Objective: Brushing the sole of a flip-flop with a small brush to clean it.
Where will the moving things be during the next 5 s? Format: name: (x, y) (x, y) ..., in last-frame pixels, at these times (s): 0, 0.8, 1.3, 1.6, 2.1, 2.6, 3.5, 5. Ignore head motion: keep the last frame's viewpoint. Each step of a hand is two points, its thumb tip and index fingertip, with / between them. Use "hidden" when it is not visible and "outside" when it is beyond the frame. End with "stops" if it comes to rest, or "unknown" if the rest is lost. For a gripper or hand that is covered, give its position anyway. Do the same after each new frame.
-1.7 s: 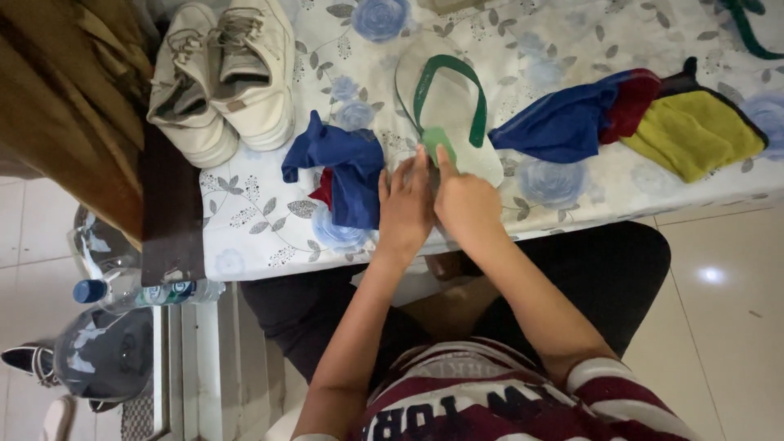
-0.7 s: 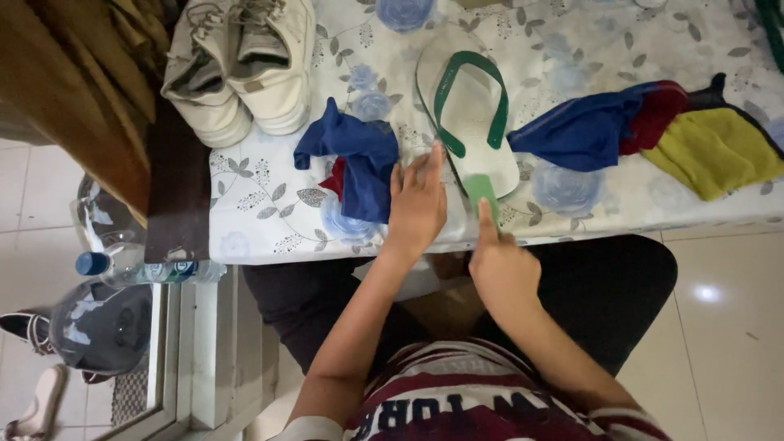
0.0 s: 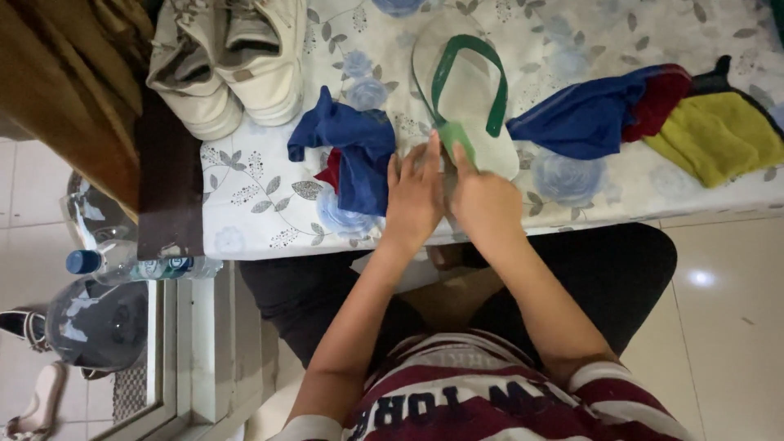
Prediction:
small green scrub brush: (458, 147) (473, 158) (458, 127) (473, 194) (482, 200) (487, 178) (503, 139) (489, 195)
left hand: (439, 174)/(434, 133) (436, 174)/(430, 135) (432, 174)/(427, 135) (435, 177)/(429, 138) (434, 172)/(428, 136) (433, 179)/(432, 139) (437, 181)/(452, 148) (440, 179)/(452, 151)
right hand: (465, 184)/(457, 142) (480, 197)/(477, 156) (462, 180)/(464, 128) (483, 236)/(478, 193) (493, 239)/(484, 199) (493, 225)/(493, 180) (505, 161)/(510, 150) (491, 225)/(496, 207)

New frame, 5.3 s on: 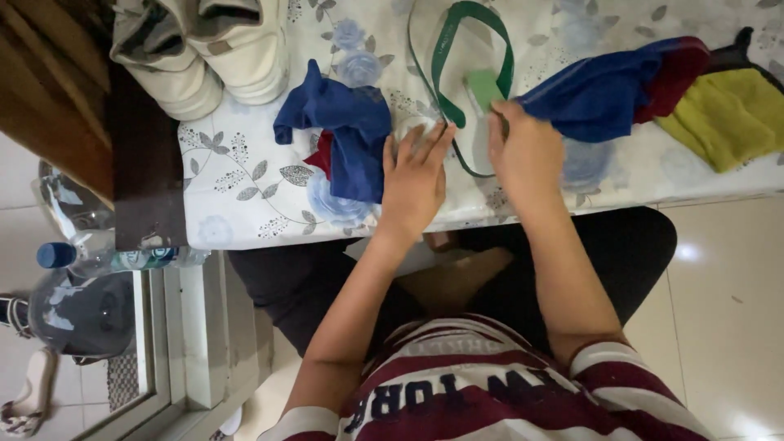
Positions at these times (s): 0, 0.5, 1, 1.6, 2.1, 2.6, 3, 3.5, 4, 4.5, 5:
small green scrub brush: (489, 97) (481, 145) (480, 178) (502, 180) (497, 193) (489, 164) (467, 96) (506, 101) (513, 148) (521, 170) (504, 184)
left hand: (440, 160)/(453, 124) (435, 154)/(437, 113) (435, 161)/(423, 113) (433, 159)/(424, 112) (434, 158)/(430, 112) (436, 157)/(440, 110) (438, 155)/(441, 112) (439, 163)/(463, 128) stops
right hand: (493, 118)/(495, 107) (480, 168)/(489, 154) (482, 205)/(484, 189) (501, 204)/(508, 188) (496, 223)/(501, 202) (492, 195)/(495, 173) (469, 119)/(473, 102) (506, 131)/(512, 111) (514, 176)/(519, 153) (518, 206)/(526, 177) (502, 223)/(507, 188)

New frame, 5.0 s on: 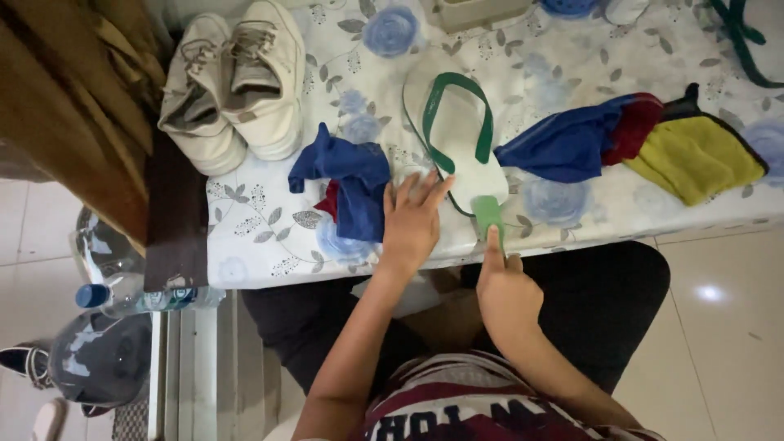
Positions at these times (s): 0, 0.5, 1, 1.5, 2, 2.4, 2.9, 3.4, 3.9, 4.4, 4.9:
small green scrub brush: (490, 222) (472, 181) (468, 140) (491, 145) (496, 151) (498, 171) (469, 209) (472, 214) (471, 216) (479, 210) (487, 196)
left hand: (434, 208)/(452, 177) (432, 205)/(451, 177) (433, 205)/(452, 176) (431, 205)/(449, 176) (430, 206)/(448, 176) (430, 206)/(448, 178) (427, 204)/(428, 165) (428, 200)/(422, 162) (428, 204)/(425, 165) stops
right hand: (491, 257)/(492, 225) (478, 221)/(477, 185) (473, 161)/(473, 158) (496, 173)/(496, 149) (497, 178)/(502, 154) (502, 208)/(503, 171) (479, 253)/(472, 207) (487, 249)/(477, 211) (485, 251)/(474, 219) (488, 250)/(485, 211) (491, 236)/(492, 196)

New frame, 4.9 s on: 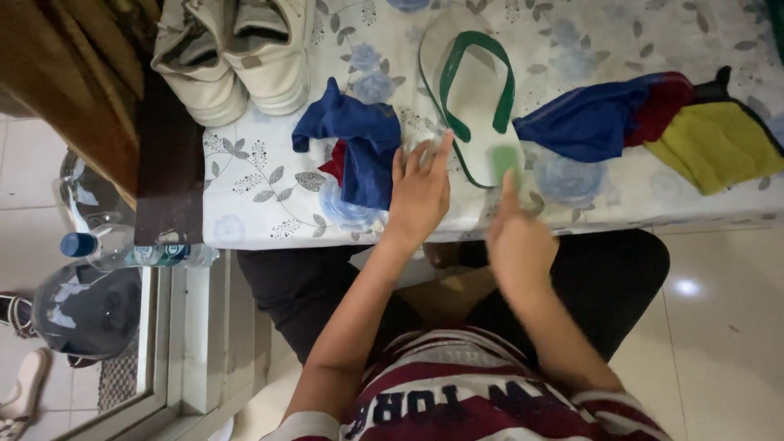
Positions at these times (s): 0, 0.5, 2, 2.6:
small green scrub brush: (506, 170) (536, 154) (550, 199) (531, 207)
white flip-flop with green strap: (472, 96) (470, 96) (463, 132) (463, 132)
small crumpled blue and red cloth: (355, 137) (355, 137) (355, 137) (379, 152)
left hand: (442, 172)/(449, 131) (441, 169)/(446, 131) (439, 213)/(396, 136) (405, 163)/(391, 158)
right hand: (506, 212)/(511, 170) (542, 183)/(543, 148) (564, 207)/(566, 245) (543, 210)/(540, 241)

